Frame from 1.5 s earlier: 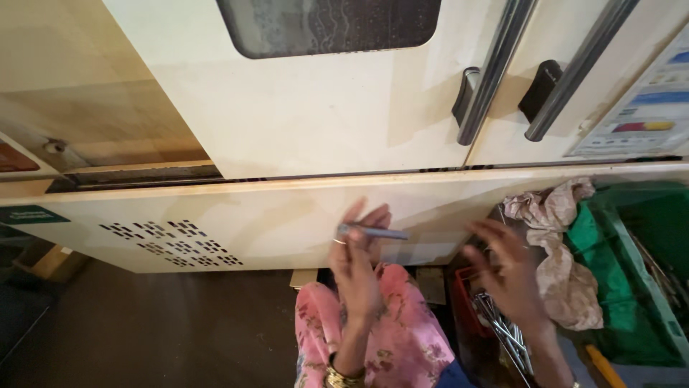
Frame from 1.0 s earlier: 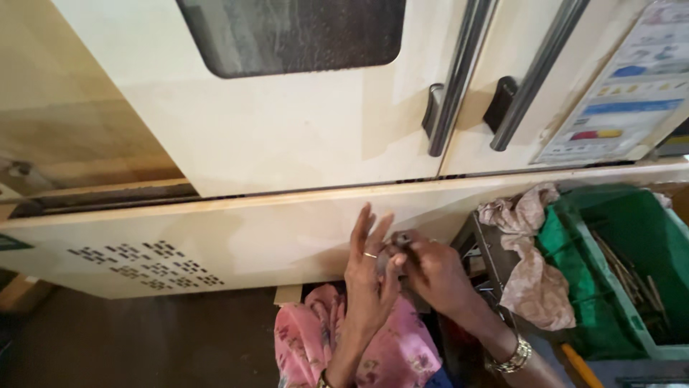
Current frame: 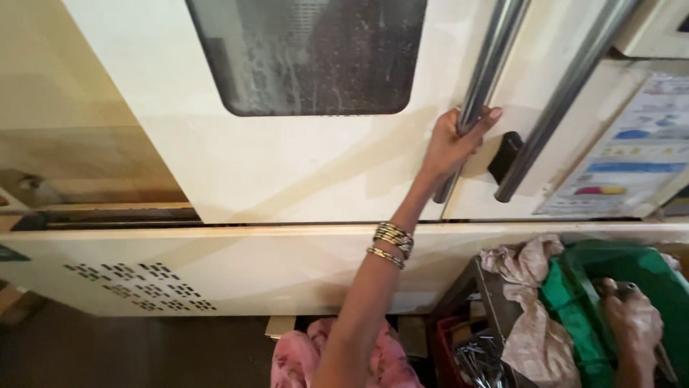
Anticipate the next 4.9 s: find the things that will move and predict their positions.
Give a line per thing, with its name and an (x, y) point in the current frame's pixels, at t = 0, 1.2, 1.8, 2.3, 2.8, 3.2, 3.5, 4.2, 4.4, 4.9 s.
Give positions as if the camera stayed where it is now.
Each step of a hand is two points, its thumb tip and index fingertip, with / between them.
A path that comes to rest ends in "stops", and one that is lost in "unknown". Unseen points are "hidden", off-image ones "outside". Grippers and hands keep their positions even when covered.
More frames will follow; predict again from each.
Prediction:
cream sliding machine door with window: (321, 125) (319, 123) (320, 124) (318, 125) (319, 126) (318, 126) (320, 125) (319, 127) (318, 128) (293, 129)
short hollow metal rod: (629, 291) (630, 291) (630, 289) (635, 292) (631, 291) (632, 293) (630, 293) (620, 305) (620, 306) (626, 307)
left hand: (501, 114)/(494, 126) (497, 115)/(488, 129) (498, 116)/(488, 130) (496, 114)/(486, 129) (496, 109)/(480, 132) (493, 103)/(469, 137) (491, 102)/(470, 135) (490, 101)/(470, 134) (489, 102)/(471, 131) (456, 104)/(444, 127)
right hand: (604, 280)/(623, 290) (607, 277)/(621, 297) (608, 275)/(620, 300) (612, 280)/(627, 307) (608, 278)/(624, 300) (610, 285)/(626, 296) (611, 282)/(625, 293) (609, 302)/(626, 301) (608, 297)/(624, 297) (618, 300)/(635, 303)

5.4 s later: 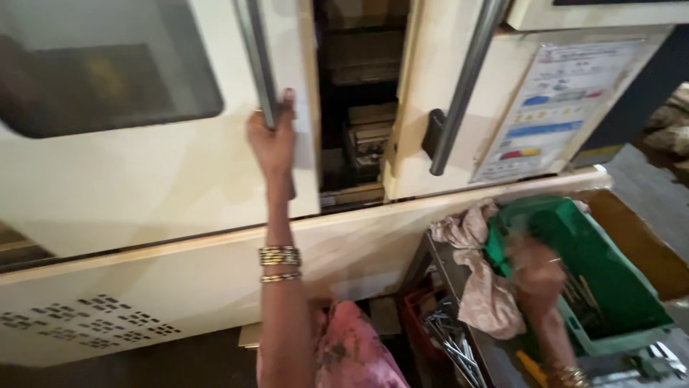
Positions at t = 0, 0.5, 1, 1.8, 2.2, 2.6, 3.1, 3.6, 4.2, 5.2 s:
cream sliding machine door with window: (135, 138) (62, 149) outside outside outside outside outside outside stops
thin machined steel rod: hidden hidden hidden hidden (235, 36) (237, 36) (240, 36) (243, 37) (245, 39) (249, 38)
left hand: (288, 93)/(291, 117) (202, 103)/(212, 132) (143, 104)/(158, 134) (103, 110)/(118, 139) (108, 117)/(117, 152) (109, 119)/(116, 152) (106, 119)/(114, 153) stops
right hand: (525, 256)/(521, 241) (509, 358)/(519, 334) (490, 328)/(506, 313) (300, 162)/(297, 150) (222, 34)/(234, 52) (222, 18)/(230, 26) (225, 14)/(234, 14) (230, 18)/(236, 24) (231, 17)/(236, 25) (241, 11)/(244, 29)

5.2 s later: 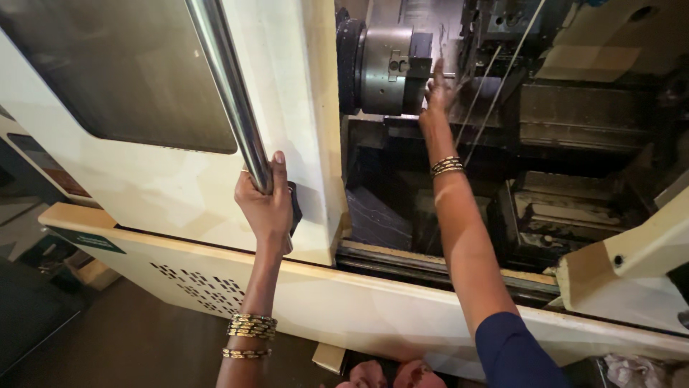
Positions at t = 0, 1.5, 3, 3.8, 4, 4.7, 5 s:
cream sliding machine door with window: (172, 156) (170, 159) (214, 202) (262, 181) (291, 174) (389, 192) (419, 192)
left hand: (279, 154)/(276, 181) (269, 154)/(268, 177) (250, 154)/(254, 165) (385, 171)/(370, 192) (428, 179)/(411, 200) (589, 212)/(558, 216) (619, 216)/(587, 219)
right hand: (440, 43)/(433, 62) (446, 50)/(442, 65) outside (683, 364)/outside outside outside outside

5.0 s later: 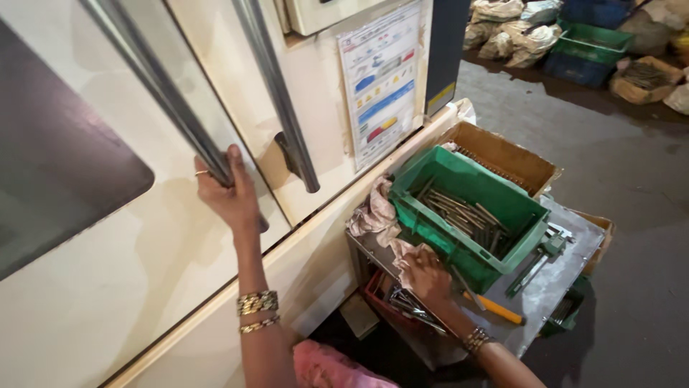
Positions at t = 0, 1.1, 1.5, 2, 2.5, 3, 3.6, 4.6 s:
pale pink cloth rag: (409, 259) (345, 317) (343, 336) (317, 345) (352, 323) (423, 258) stops
left hand: (235, 146)/(230, 160) (324, 303)/(334, 290) (318, 316)/(322, 302) (303, 327)/(288, 323) (349, 314)/(347, 298) (362, 316)/(366, 302) (283, 315)/(282, 302) (238, 143)/(239, 145)
right hand: (406, 266)/(407, 255) (354, 306)/(332, 302) (347, 310)/(327, 308) (309, 368)/(298, 351) (347, 324)/(338, 312) (403, 276)/(398, 250) (403, 174)/(423, 163) (417, 200)/(424, 195)

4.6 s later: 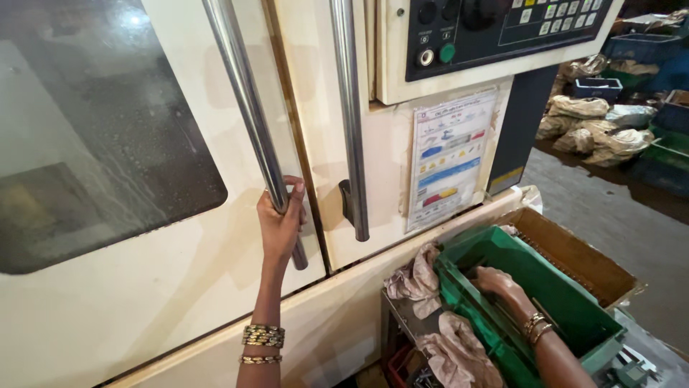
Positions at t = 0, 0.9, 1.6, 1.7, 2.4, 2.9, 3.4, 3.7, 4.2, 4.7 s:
cream sliding machine door with window: (129, 248) (147, 241) (146, 239) (146, 238) (145, 238) (144, 238) (145, 238) (145, 238) (137, 240) (138, 242)
left hand: (300, 186)/(301, 187) (310, 177)/(310, 181) stops

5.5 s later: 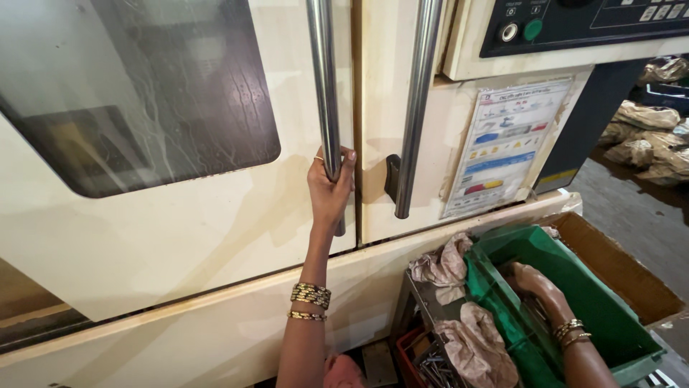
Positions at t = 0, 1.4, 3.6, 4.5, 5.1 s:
cream sliding machine door with window: (189, 190) (72, 214) (48, 291) outside outside
thin machined steel rod: hidden hidden (206, 100) (206, 100) (225, 96)
dull metal rod blank: hidden hidden (433, 240) (236, 122) (229, 109)
left hand: (354, 153)/(349, 157) (238, 166)/(241, 177) (68, 241)/(57, 232) (40, 208)/(51, 229) (35, 213)/(44, 230)
right hand: (498, 265)/(500, 264) (506, 272)/(508, 269) (456, 235)/(452, 224) (217, 95)/(213, 108) (243, 71)/(227, 81)

